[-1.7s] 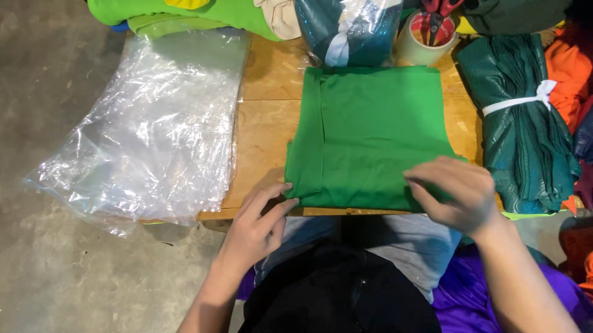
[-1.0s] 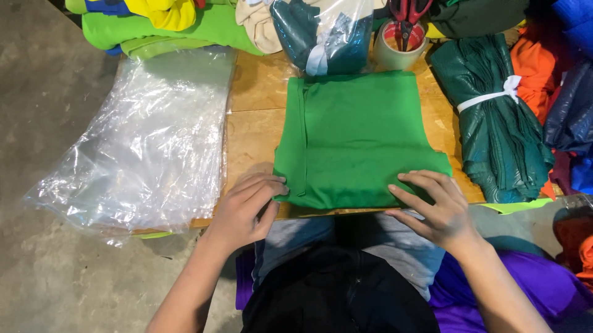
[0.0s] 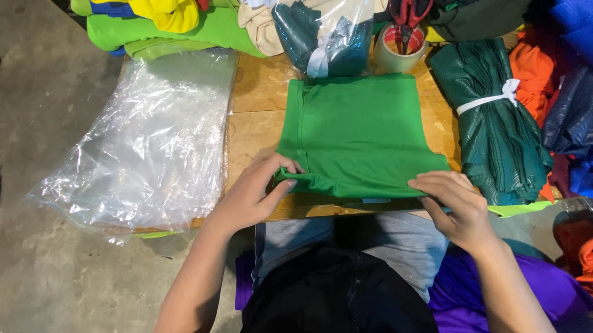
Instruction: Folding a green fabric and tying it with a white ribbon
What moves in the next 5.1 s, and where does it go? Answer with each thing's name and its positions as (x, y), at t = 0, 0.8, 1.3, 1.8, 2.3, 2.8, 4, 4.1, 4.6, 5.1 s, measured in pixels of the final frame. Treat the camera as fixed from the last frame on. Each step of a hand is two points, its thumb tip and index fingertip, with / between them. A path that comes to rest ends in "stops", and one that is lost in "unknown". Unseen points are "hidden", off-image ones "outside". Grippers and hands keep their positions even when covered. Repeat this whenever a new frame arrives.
green fabric: (359, 139) (355, 130) (358, 129) (357, 125) (354, 128) (356, 122) (353, 126) (353, 128) (355, 131) (359, 128)
left hand: (292, 180)/(292, 175) (280, 138)/(284, 125) (282, 134)/(283, 120) (287, 139)/(279, 141) (287, 141)/(284, 133) (290, 146)/(287, 135) (276, 142)/(269, 135) (277, 143)/(272, 135) (284, 141)/(275, 137) (281, 143)/(292, 141)
right hand: (421, 194)/(414, 187) (424, 176)/(424, 163) (421, 147)/(431, 130) (427, 145)/(433, 139) (411, 130)/(413, 127) (276, 104)/(307, 106) (297, 98)/(295, 97) stops

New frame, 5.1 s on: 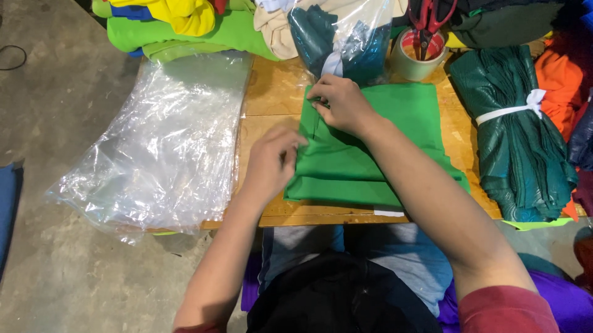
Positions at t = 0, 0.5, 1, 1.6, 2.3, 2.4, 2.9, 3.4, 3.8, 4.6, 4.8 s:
green fabric: (375, 135) (373, 134) (376, 127) (373, 123) (371, 123) (371, 123) (372, 140) (368, 140) stops
left hand: (296, 148)/(307, 146) (299, 162)/(310, 142) (307, 144)/(308, 132) (297, 132)/(298, 120) (299, 126)/(302, 114) (305, 130)/(302, 116) (289, 139)/(300, 140) (314, 115)/(294, 107) (301, 109)/(296, 106) (309, 112)/(310, 109) (312, 118)/(302, 110)
right hand: (315, 105)/(311, 100) (320, 115)/(315, 103) (429, 173)/(418, 161) (438, 127)/(435, 116) (443, 118)/(442, 107) (441, 120)/(441, 108) (458, 184)/(444, 185) (404, 131)/(389, 128) (322, 113)/(321, 114) (320, 97)/(316, 94) (320, 98)/(317, 94)

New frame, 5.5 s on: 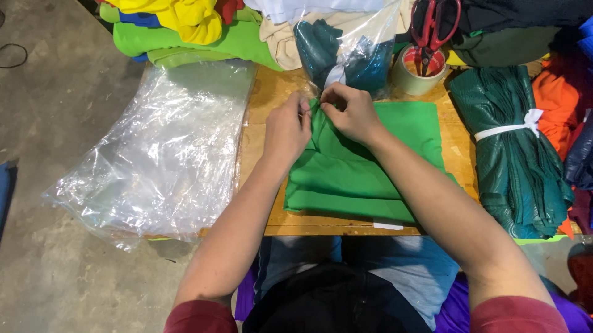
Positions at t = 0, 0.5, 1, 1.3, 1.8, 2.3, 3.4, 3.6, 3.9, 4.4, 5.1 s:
left hand: (308, 114)/(306, 110) (307, 117)/(302, 113) (321, 118)/(320, 112) (314, 112)/(314, 104) (319, 127)/(322, 125) (321, 133)/(324, 129) (318, 138)/(303, 145) (310, 151)/(290, 161) (314, 158)/(309, 151) (327, 178)/(323, 168) (328, 178)/(324, 172)
right hand: (325, 106)/(321, 102) (328, 106)/(321, 104) (322, 101)/(321, 102) (323, 108)/(324, 100) (324, 110)/(326, 102) (356, 162)/(360, 159) (323, 124)/(320, 114) (325, 120)/(322, 113) (324, 123)/(324, 111) (304, 132)/(320, 108) (311, 123)/(311, 111)

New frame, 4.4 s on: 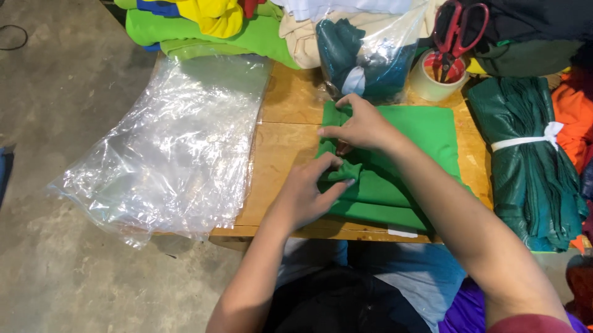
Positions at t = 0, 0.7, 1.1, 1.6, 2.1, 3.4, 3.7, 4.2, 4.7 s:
green fabric: (387, 159) (382, 158) (385, 159) (388, 154) (385, 159) (386, 157) (384, 157) (393, 153) (400, 152)
left hand: (345, 182)/(343, 172) (347, 182)/(344, 176) (344, 173)/(329, 163) (328, 158)/(328, 163) (337, 164)/(334, 165) (328, 157)/(328, 153) (320, 151)/(322, 144) (321, 150)/(327, 149) (319, 153)/(327, 149)
right hand: (321, 133)/(337, 108) (326, 124)/(327, 111) (333, 124)/(332, 116) (374, 157)/(373, 155) (318, 115)/(333, 102) (336, 109)/(333, 108) (333, 107)/(331, 110) (427, 171)/(430, 171) (453, 172)/(452, 178)

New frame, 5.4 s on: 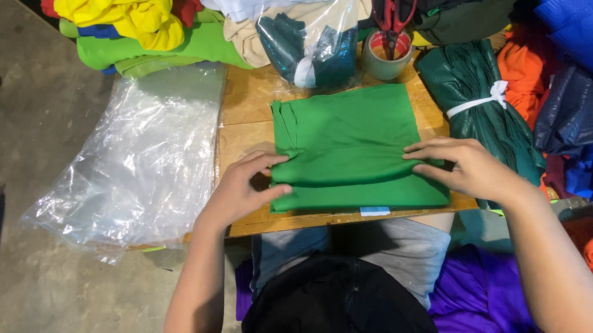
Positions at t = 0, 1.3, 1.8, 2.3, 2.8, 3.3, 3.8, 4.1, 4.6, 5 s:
green fabric: (347, 139) (341, 125) (339, 128) (341, 129) (344, 127) (345, 126) (345, 127) (345, 125) (340, 122) (339, 122)
left hand: (289, 187)/(288, 163) (275, 132)/(274, 134) (275, 143)/(274, 131) (272, 121)/(263, 129) (275, 114)/(272, 115) (274, 111)/(283, 110) (267, 104)/(264, 110) (281, 133)/(271, 134) (276, 130)/(267, 126) (279, 138)/(268, 122)
right hand: (415, 174)/(404, 159) (406, 116)/(405, 116) (313, 139)/(306, 120) (285, 146)/(278, 129) (288, 147)/(283, 134) (287, 137)/(279, 124) (286, 131)/(285, 121) (285, 129)/(286, 118) (383, 129)/(384, 117) (394, 118)/(393, 108)

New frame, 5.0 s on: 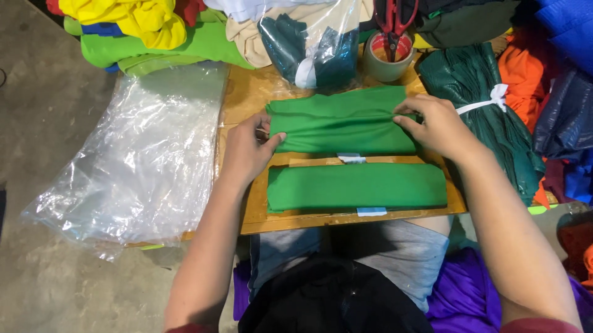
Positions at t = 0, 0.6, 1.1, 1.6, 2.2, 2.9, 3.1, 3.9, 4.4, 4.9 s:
green fabric: (341, 122) (340, 122) (340, 123) (346, 140) (340, 139) (340, 139) (340, 130) (345, 139) stops
left hand: (281, 137)/(270, 121) (270, 102)/(254, 108) (272, 108)/(271, 101) (283, 139)/(282, 126) (291, 163)/(288, 134) (283, 147)/(289, 130) (281, 139)/(286, 128) (291, 137)/(281, 128) (305, 144)/(297, 110) (289, 195)/(277, 175)
right hand: (396, 119)/(395, 110) (395, 100)/(393, 94) (395, 103)/(396, 92) (410, 133)/(394, 130) (391, 150)/(382, 134) (394, 146)/(379, 134) (402, 135)/(385, 122) (397, 115)/(401, 103) (374, 131)/(378, 99) (409, 195)/(427, 180)

